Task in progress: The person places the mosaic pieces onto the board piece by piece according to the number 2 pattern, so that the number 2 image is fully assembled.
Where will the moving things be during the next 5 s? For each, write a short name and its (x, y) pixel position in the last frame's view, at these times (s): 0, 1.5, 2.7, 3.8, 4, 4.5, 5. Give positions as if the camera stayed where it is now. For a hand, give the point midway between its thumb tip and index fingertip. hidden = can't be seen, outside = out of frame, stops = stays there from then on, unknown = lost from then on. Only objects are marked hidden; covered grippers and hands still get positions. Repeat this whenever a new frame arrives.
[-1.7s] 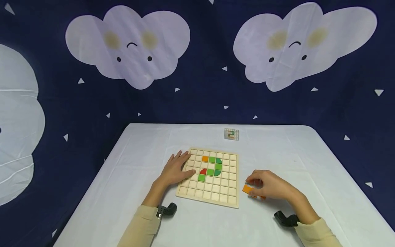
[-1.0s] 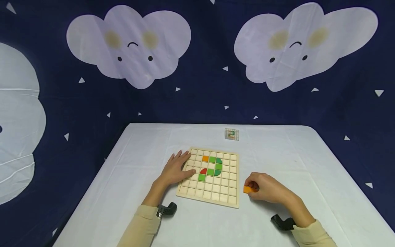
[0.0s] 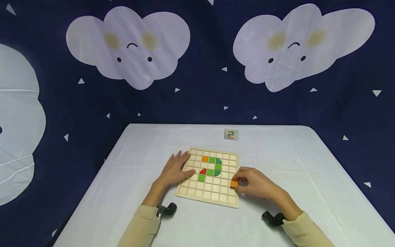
orange square mosaic tile: (234, 184) (205, 186) (200, 185) stops
right hand: (235, 186) (206, 187) (208, 186) (235, 186) (241, 184) (250, 190) (253, 191)

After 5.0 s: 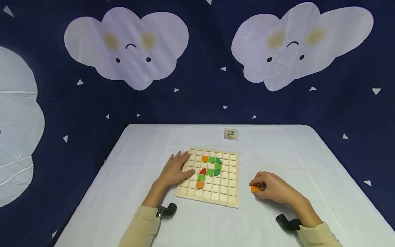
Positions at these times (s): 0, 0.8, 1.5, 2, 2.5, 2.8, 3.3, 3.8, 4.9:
orange square mosaic tile: (256, 189) (246, 184) (233, 182) (224, 181) (215, 181) (211, 184) (208, 186) stops
right hand: (253, 190) (244, 184) (231, 183) (223, 182) (213, 184) (208, 187) (206, 188) (210, 185) (239, 184)

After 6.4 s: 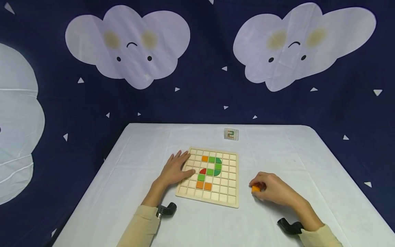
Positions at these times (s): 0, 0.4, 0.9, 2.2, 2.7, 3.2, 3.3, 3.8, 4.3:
orange square mosaic tile: (256, 189) (247, 185) (233, 184) (216, 186) stops
right hand: (253, 191) (244, 187) (230, 186) (213, 189) stops

